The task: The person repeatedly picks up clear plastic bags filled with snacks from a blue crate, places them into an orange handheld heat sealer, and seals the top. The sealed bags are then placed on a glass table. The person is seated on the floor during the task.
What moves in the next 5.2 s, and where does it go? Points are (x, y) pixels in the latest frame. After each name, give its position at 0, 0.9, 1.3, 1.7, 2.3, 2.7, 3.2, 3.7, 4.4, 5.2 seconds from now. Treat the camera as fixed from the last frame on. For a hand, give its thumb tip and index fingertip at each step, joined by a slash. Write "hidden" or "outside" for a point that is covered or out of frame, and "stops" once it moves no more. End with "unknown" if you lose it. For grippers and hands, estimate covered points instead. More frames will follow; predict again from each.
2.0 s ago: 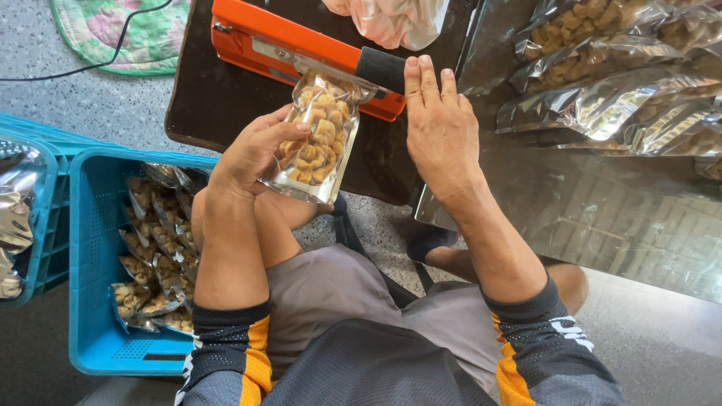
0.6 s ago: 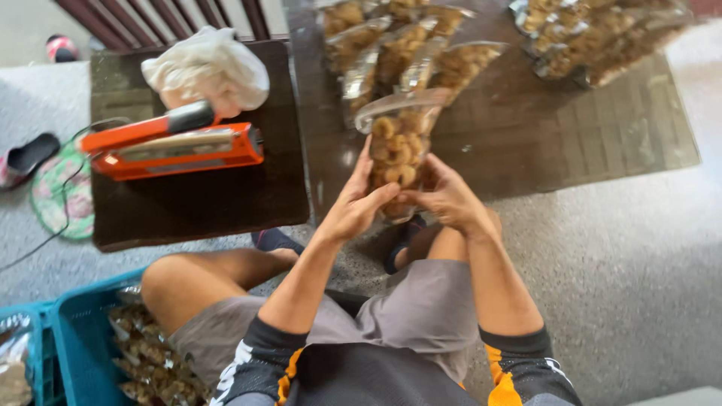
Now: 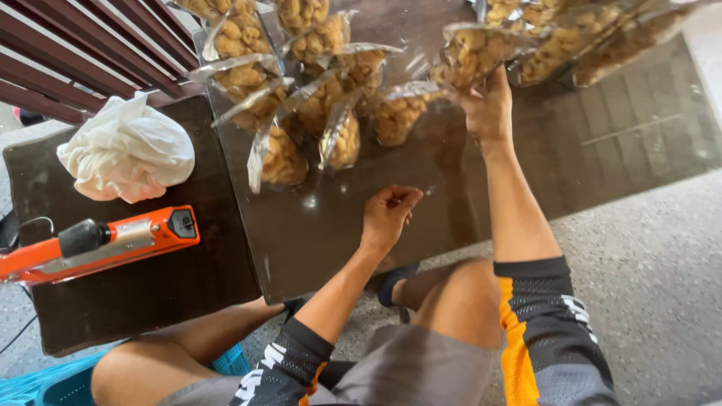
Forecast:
orange heat sealer: (102, 246) (102, 246) (102, 246) (102, 246) (117, 242) (120, 235) (112, 229) (110, 230) (117, 242) (117, 242)
clear snack bag: (474, 56) (374, 29) stops
clear snack bag: (626, 47) (641, 40) (464, 183) (258, 306) (152, 270) (136, 279) (116, 281) (108, 284) (146, 304) (395, 176)
left hand: (417, 195)/(418, 196) (404, 178)/(411, 171) (386, 238)/(382, 205) (273, 310)/(273, 261) (140, 265)/(166, 252) (128, 270)/(156, 259) (115, 274)/(144, 258) (112, 273)/(142, 257) (162, 294)/(178, 268) (396, 216)/(390, 205)
right hand: (445, 94)/(474, 53) (575, 58)/(555, 35) (506, 152)/(495, 152) (253, 258)/(230, 240) (210, 201)/(161, 181) (220, 204)/(178, 184) (210, 199)/(181, 180) (210, 196)/(182, 178) (209, 226)/(183, 188) (398, 196)/(412, 167)

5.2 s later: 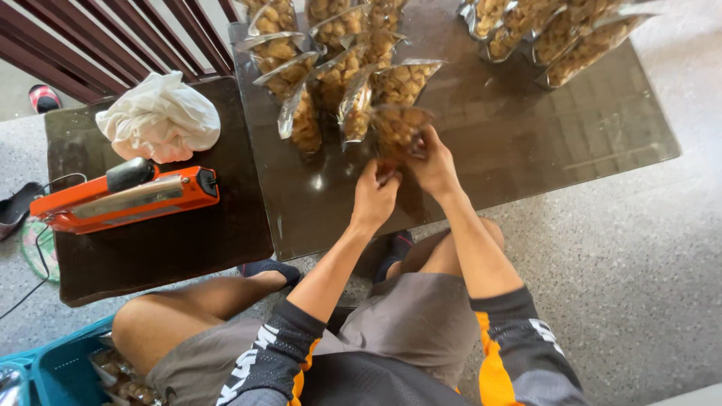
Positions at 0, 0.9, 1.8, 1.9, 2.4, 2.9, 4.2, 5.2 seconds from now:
orange heat sealer: (130, 197) (130, 197) (130, 197) (130, 197) (120, 181) (131, 173) (132, 181) (142, 187)
clear snack bag: (399, 127) (404, 96) stops
clear snack bag: (589, 51) (597, 47) (190, 227) (136, 238) (41, 240) (35, 221) (67, 247) (416, 201)
left hand: (397, 174)/(392, 167) (446, 134)/(444, 135) (241, 236)/(249, 216) (200, 235)/(210, 215) (133, 224)/(151, 209) (128, 222)/(147, 205) (149, 237)/(166, 218) (389, 230)/(386, 181)
right hand: (400, 156)/(413, 130) (564, 72)/(634, 39) (291, 180)/(274, 140) (256, 166)/(215, 130) (209, 147)/(171, 126) (225, 150)/(191, 131) (224, 152)/(185, 129) (404, 222)/(399, 196)

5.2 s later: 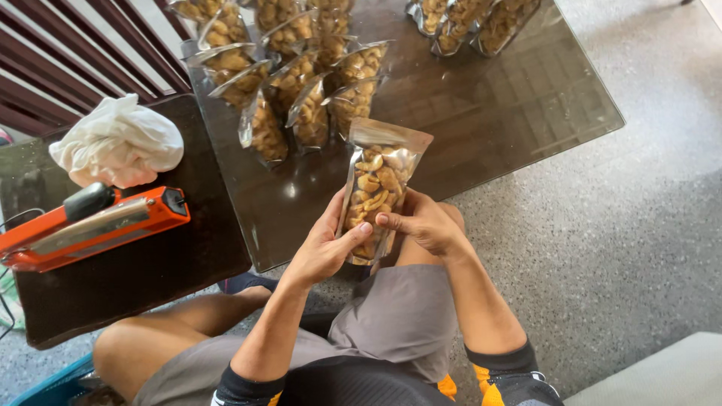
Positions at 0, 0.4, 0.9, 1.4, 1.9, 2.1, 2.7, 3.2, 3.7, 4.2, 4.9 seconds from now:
orange heat sealer: (96, 229) (96, 229) (96, 229) (96, 229) (96, 229) (96, 229) (125, 211) (119, 204) (116, 203) (120, 204) (119, 209)
clear snack bag: (379, 189) (450, 88) outside (405, 12) stops
clear snack bag: (508, 23) (508, 23) (508, 23) (523, 4) (414, 178) (286, 237) (158, 241) (137, 244) (133, 244) (129, 246) (185, 259)
left hand: (368, 225)/(360, 180) (405, 170)/(408, 164) (416, 132)/(418, 121) (412, 141)/(412, 149) (364, 228)/(348, 190) (292, 254)/(287, 212) (145, 239)/(159, 235) (126, 238)/(145, 231) (124, 240)/(146, 224) (126, 242)/(147, 226) (191, 266)/(187, 235)
right hand: (382, 217)/(376, 193) (432, 122)/(446, 101) (389, 55)/(400, 24) (509, 5)/(504, 1) (443, 136)/(429, 134) (287, 186)/(272, 175) (217, 170)/(174, 151) (220, 174)/(182, 157) (221, 174)/(185, 158) (221, 174)/(187, 159) (225, 174)/(178, 148)

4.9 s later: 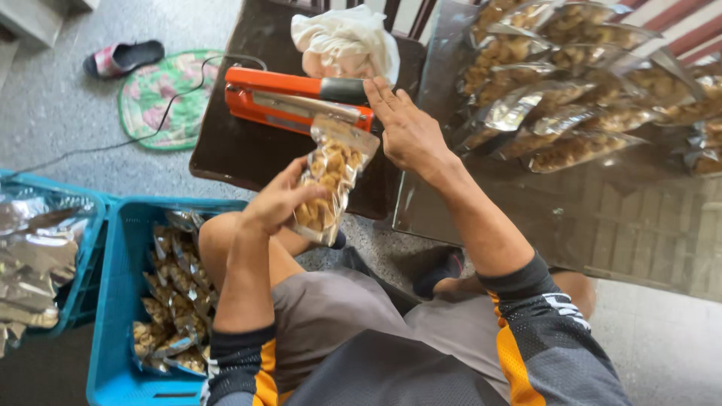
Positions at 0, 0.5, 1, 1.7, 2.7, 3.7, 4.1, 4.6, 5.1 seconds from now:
orange heat sealer: (299, 101) (318, 114) (318, 114) (318, 114) (318, 114) (292, 103) (293, 95) (295, 91) (297, 96)
clear snack bag: (333, 180) (528, 209) (588, 169) (590, 144) stops
clear snack bag: hidden outside outside (667, 156) (489, 184) (287, 139) (287, 135) (292, 131) (296, 141)
left hand: (323, 186)/(324, 156) (498, 236)/(504, 189) (537, 224)/(532, 225) (557, 194)/(559, 189) (454, 222)/(454, 180) (275, 157)/(294, 152) (274, 154)/(295, 148) (276, 152)/(297, 144) (279, 158)/(297, 146)
right hand: (393, 127)/(375, 80) (503, 231)/(511, 198) (558, 174)/(595, 164) (649, 156)/(697, 162) (486, 206)/(496, 175) (385, 122)/(365, 87) stops

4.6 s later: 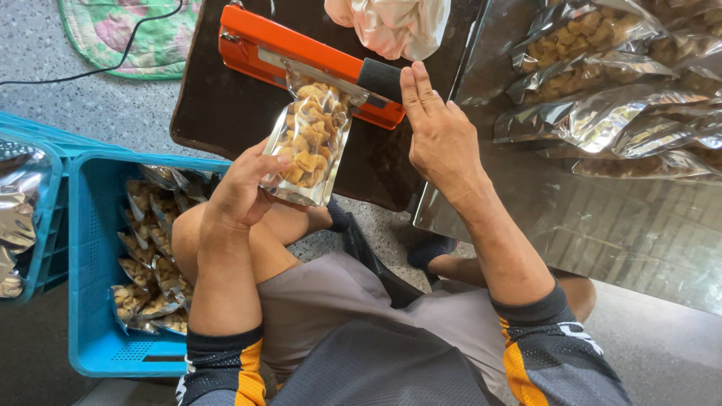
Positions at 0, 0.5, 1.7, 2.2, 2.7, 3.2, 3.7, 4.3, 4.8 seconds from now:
orange heat sealer: (312, 68) (314, 74) (291, 67) stops
clear snack bag: (309, 138) (313, 150) (535, 286) (529, 283) (518, 276) (497, 264) (519, 203) (566, 171) (566, 171)
left hand: (283, 156)/(307, 136) (286, 164)/(308, 139) (464, 290)/(472, 237) (471, 307)/(478, 240) (463, 302)/(472, 234) (453, 300)/(466, 232) (481, 202)/(476, 166) (528, 209)/(515, 213) (605, 187)/(606, 168)
right hand: (424, 119)/(407, 70) (424, 123)/(409, 71) (566, 237)/(580, 217) (557, 231)/(572, 213) (553, 231)/(568, 212) (544, 214)/(546, 202) (562, 205)/(575, 190) (641, 217)/(662, 202) (670, 149)/(705, 153)

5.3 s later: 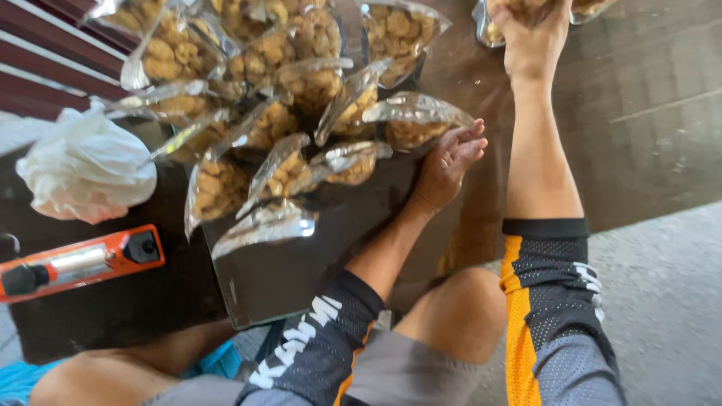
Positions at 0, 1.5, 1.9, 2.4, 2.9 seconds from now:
clear snack bag: hidden (75, 338) (54, 344) stops
left hand: (474, 146)/(477, 124) (97, 313)/(124, 280) (87, 317)/(113, 283) (80, 322)/(111, 281) (78, 324)/(112, 281)

